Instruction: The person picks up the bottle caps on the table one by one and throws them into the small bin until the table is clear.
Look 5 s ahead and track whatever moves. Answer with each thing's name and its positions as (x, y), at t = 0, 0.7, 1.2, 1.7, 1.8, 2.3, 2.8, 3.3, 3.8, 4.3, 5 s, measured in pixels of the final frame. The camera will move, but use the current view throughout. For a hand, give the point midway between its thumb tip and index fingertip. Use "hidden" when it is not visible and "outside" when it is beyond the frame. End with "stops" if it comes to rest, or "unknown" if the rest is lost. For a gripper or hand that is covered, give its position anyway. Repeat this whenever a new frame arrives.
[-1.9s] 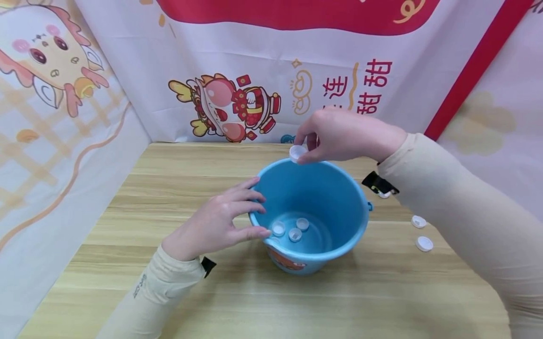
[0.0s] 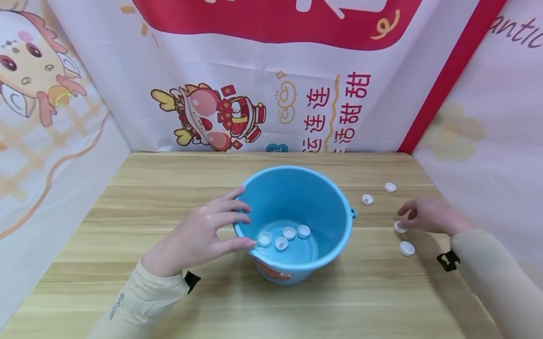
white bottle cap: (399, 227) (400, 227) (392, 213) (374, 187) (370, 180) (345, 157) (302, 156) (280, 157) (275, 164) (298, 239) (298, 239)
right hand: (392, 221) (393, 230) (384, 214) (364, 188) (361, 183) (333, 163) (293, 162) (270, 164) (267, 166) (292, 160) (378, 213)

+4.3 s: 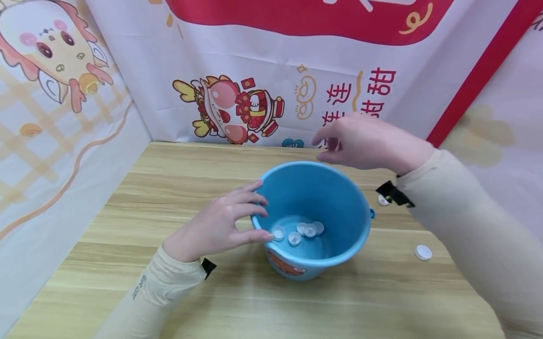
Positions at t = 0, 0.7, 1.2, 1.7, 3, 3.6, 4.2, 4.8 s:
white bottle cap: (423, 251) (423, 251) (423, 251) (423, 251) (409, 213) (378, 174) (345, 175) (326, 188)
right hand: (312, 157) (397, 215) (413, 250) (412, 253) (396, 211) (366, 182) (334, 184) (315, 198)

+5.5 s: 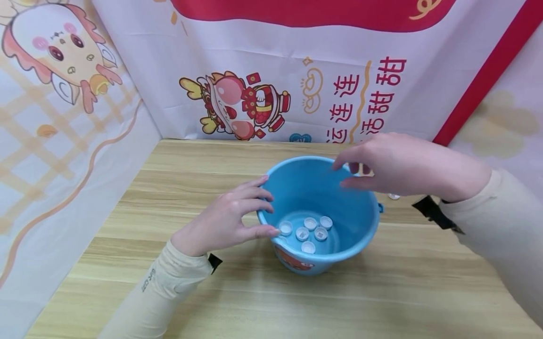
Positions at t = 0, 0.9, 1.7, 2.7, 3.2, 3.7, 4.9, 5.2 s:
white bottle cap: (450, 218) (450, 218) (450, 217) (449, 220) (448, 221) (442, 213) (340, 141) (320, 147)
right hand: (337, 186) (436, 202) (441, 219) unknown

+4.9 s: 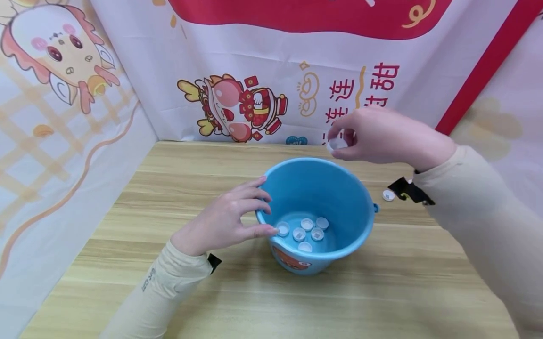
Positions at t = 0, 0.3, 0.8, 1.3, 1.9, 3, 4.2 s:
white bottle cap: (337, 143) (317, 149) (302, 158) (298, 169) (287, 219) stops
white bottle cap: (389, 195) (389, 195) (389, 195) (389, 195) (389, 195) (388, 195) (381, 150)
right hand: (327, 151) (308, 159) (292, 163) (289, 165) (324, 142) (380, 194) (370, 152)

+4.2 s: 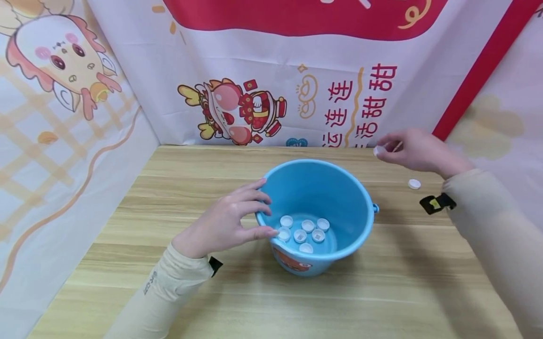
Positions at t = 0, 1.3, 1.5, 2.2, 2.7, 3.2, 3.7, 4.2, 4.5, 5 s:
white bottle cap: (379, 151) (313, 159) (310, 163) (309, 226) stops
white bottle cap: (414, 184) (414, 184) (414, 184) (414, 184) (414, 184) (414, 182) (410, 178) (404, 145) (386, 136) (350, 143)
right hand: (369, 152) (305, 163) (301, 166) (340, 143) (395, 164) (408, 183) (403, 180) (392, 148) (372, 139) (340, 148)

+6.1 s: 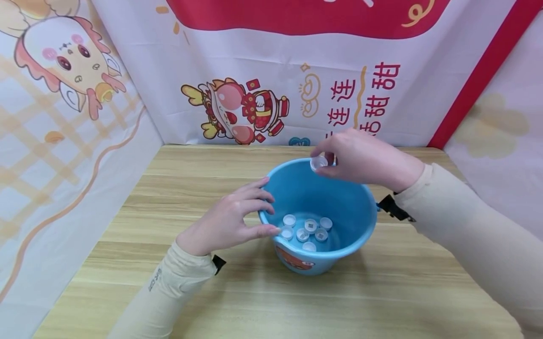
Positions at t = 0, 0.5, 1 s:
white bottle cap: (318, 162) (297, 220) (297, 220)
right hand: (309, 168) (306, 165) (336, 151)

